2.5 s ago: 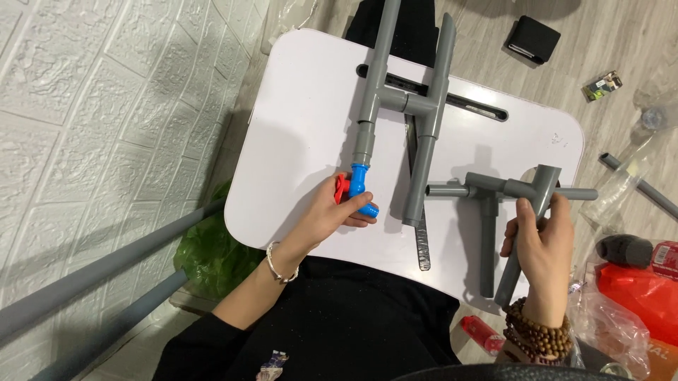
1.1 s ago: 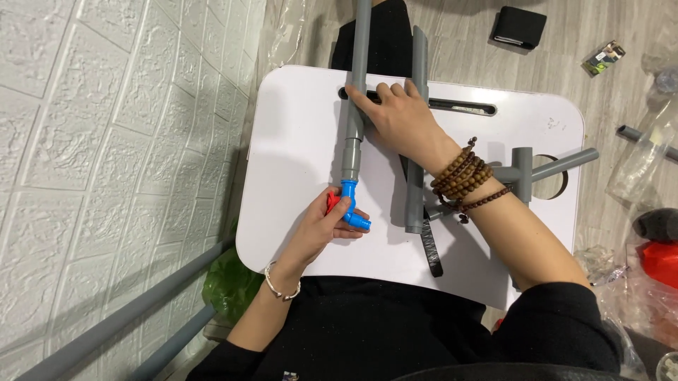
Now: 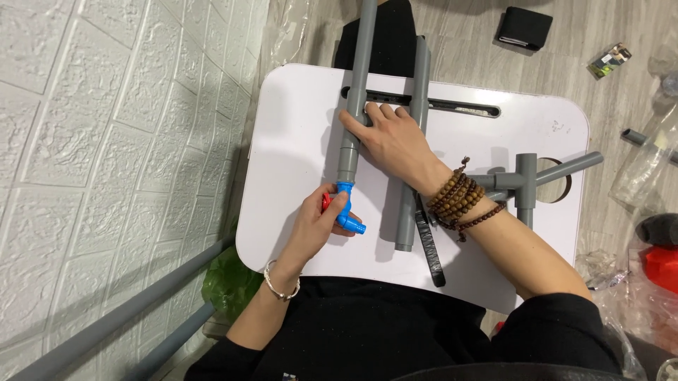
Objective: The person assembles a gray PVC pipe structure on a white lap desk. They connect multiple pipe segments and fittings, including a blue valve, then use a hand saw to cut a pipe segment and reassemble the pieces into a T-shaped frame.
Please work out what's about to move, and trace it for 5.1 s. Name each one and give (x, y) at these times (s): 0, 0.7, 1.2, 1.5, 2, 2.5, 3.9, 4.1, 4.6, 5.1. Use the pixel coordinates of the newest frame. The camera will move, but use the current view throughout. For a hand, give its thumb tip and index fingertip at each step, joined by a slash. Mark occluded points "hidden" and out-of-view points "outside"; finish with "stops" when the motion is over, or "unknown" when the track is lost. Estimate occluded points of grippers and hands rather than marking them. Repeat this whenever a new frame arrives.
H-shaped gray PVC pipe assembly with blue valve: (376, 120) (350, 128) (384, 125) (380, 132) (381, 140) (385, 139) (388, 136) stops
left hand: (344, 191)/(346, 194) (338, 145)/(340, 149) (362, 128)/(373, 123) (361, 117)/(373, 132) (352, 118)/(377, 132) (374, 129)/(375, 137) (366, 118)/(385, 135) (367, 118)/(386, 136) (375, 121)/(387, 135) (377, 124)/(387, 137)
right hand: (367, 137)/(341, 109) (358, 138)/(338, 106) (433, 136)/(434, 101) (413, 142)/(421, 118) (412, 140)/(406, 140) (414, 130)/(407, 145) (423, 129)/(415, 141) (422, 129)/(414, 141) (423, 131)/(416, 144) (432, 130)/(418, 144)

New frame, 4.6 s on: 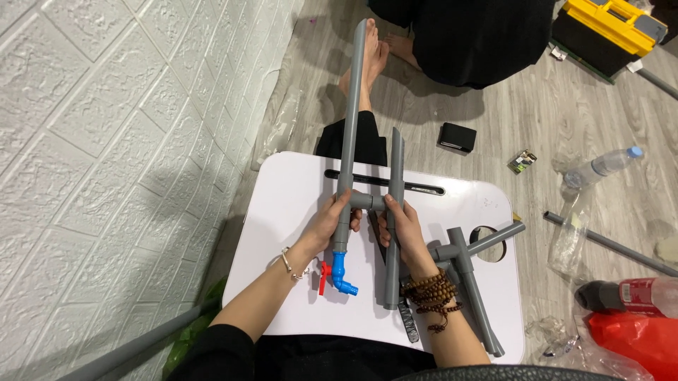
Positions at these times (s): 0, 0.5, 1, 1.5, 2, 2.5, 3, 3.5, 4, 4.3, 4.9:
H-shaped gray PVC pipe assembly with blue valve: (362, 200) (363, 201) (365, 202) (366, 202) (368, 196) (373, 192) (378, 189) (325, 213) (317, 212) stops
left hand: (349, 187)/(360, 198) (351, 189)/(359, 200) (353, 189)/(361, 200) (355, 189)/(361, 202) (349, 186)/(359, 202) (345, 182)/(364, 215) (344, 193)/(369, 201) (311, 198)/(302, 173) (313, 205)/(301, 183) (310, 208)/(301, 182) (307, 202)/(297, 177)
right hand: (388, 195)/(384, 205) (395, 194)/(385, 206) (398, 194)/(386, 204) (400, 194)/(388, 206) (405, 190)/(394, 201) (410, 189)/(399, 200) (419, 180)/(402, 210) (356, 211)/(366, 199) (338, 223)/(346, 194) (329, 233)/(340, 198) (334, 243)/(347, 207)

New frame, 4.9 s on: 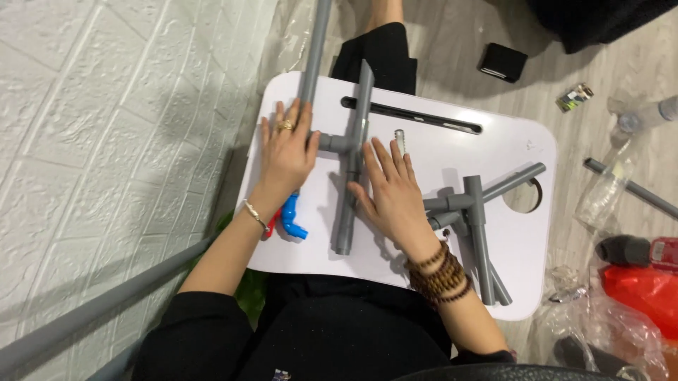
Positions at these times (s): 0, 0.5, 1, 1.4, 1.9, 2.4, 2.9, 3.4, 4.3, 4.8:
H-shaped gray PVC pipe assembly with blue valve: (328, 142) (321, 131) (312, 155) (311, 157) (311, 156) (235, 168) (214, 146) (235, 147) (234, 141) (234, 139)
short gray PVC T-piece with open socket: (472, 200) (472, 200) (482, 194) (486, 187) (555, 190) (547, 189) (540, 190) (529, 193) (514, 194) (514, 192)
left hand: (319, 135)/(309, 105) (308, 128)/(300, 96) (302, 156)/(294, 123) (301, 157)/(286, 121) (294, 162)/(255, 127) (210, 171)/(213, 174) (196, 152)/(170, 143) (224, 150)/(207, 144) (237, 141)/(219, 135) (242, 150)/(218, 131)
right hand: (348, 183)/(365, 143) (480, 249)/(505, 226) (472, 246)/(492, 226) (480, 235)/(490, 227) (524, 239)/(531, 231) (517, 241)/(523, 232) (515, 242)/(516, 234) (511, 246)/(514, 236) (506, 246)/(509, 237) (503, 243)/(508, 237)

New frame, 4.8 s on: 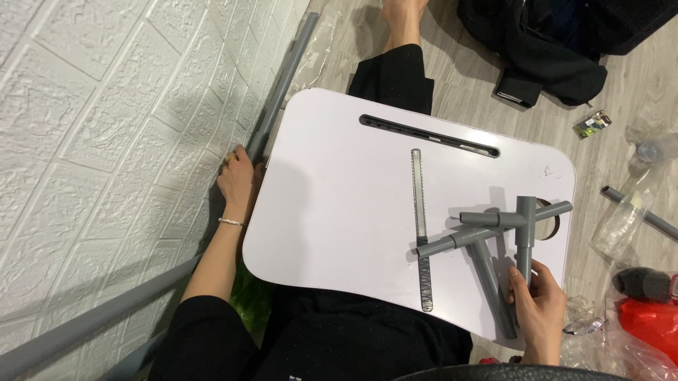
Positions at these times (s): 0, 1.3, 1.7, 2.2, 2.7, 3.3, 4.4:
H-shaped gray PVC pipe assembly with blue valve: (252, 155) (251, 152) (279, 154) stops
short gray PVC T-piece with open socket: (524, 220) (527, 221) (523, 216) (371, 196) (356, 214) (369, 236) (373, 248)
long gray PVC T-piece: (474, 236) (474, 236) (474, 236) (474, 236) (475, 232) (491, 224) (469, 258)
left hand: (258, 165)/(237, 146) (245, 153)/(233, 131) (313, 151)/(314, 130) (375, 189)/(383, 167) (365, 196)/(379, 200) (385, 224)/(396, 228) (401, 264)/(390, 261)
right hand: (513, 271)/(518, 265) (516, 268)/(519, 258) (503, 271)/(520, 254) (430, 265)/(439, 241) (476, 256)/(490, 248) (482, 250)/(500, 238) (456, 276)/(445, 257)

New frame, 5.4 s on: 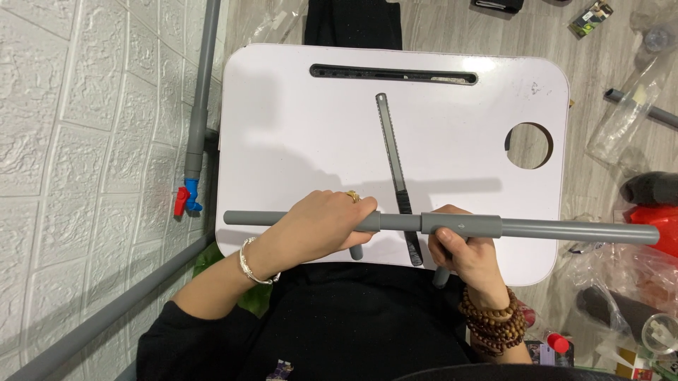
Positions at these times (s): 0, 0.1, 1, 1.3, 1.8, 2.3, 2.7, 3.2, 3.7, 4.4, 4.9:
short gray PVC T-piece with open socket: (347, 221) (349, 217) (350, 192) (347, 190) (346, 178) (327, 169) (331, 164) (355, 140) (372, 109) (365, 148) (361, 148)
long gray PVC T-piece: (461, 225) (462, 224) (469, 207) (459, 205) (455, 185) (432, 150) (428, 152) (443, 135) (455, 112) (443, 123) (441, 121)
hacksaw blade with black taped handle: (399, 180) (399, 180) (399, 180) (399, 180) (399, 180) (399, 180) (399, 180) (399, 180) (411, 181) (411, 208) (420, 212)
left hand: (369, 232)/(362, 216) (375, 228)/(368, 211) (364, 186)/(386, 184) (359, 183)/(381, 181) (350, 163)/(379, 164) (324, 152)/(358, 146) (321, 147)/(361, 146) (345, 182)/(338, 151) (375, 151)/(368, 115) (369, 124)/(358, 124) (352, 156)/(362, 137)
right hand: (442, 226)/(424, 225) (446, 224)/(426, 223) (460, 206)/(428, 209) (445, 201)/(420, 210) (468, 174)/(431, 217) (442, 190)/(407, 184) (438, 189)/(404, 183) (438, 174)/(425, 165) (422, 173)/(443, 145) (424, 252)/(410, 219) (435, 240)/(426, 211)

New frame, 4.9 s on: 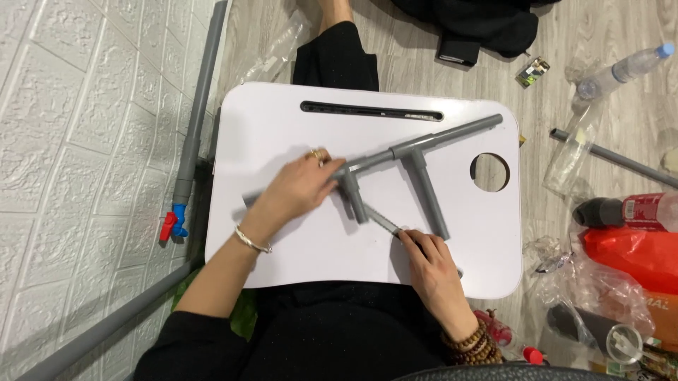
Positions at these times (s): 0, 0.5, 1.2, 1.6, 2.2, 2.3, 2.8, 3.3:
short gray PVC T-piece with open socket: (342, 170) (335, 135) stops
long gray PVC T-piece: (412, 148) (407, 135) stops
left hand: (334, 179)/(342, 162) (346, 156)/(343, 122) (347, 160)/(346, 128) (346, 158)/(347, 128) (380, 211)/(389, 200) (413, 273)/(421, 264) (452, 341)/(439, 315) (438, 338)/(428, 310)
right hand: (410, 257)/(401, 229) (417, 228)/(417, 200) (410, 231)/(408, 203) (409, 229)/(405, 203) (357, 307)/(357, 307) (324, 361)/(324, 336) (281, 357)/(287, 339) (295, 328)/(300, 324)

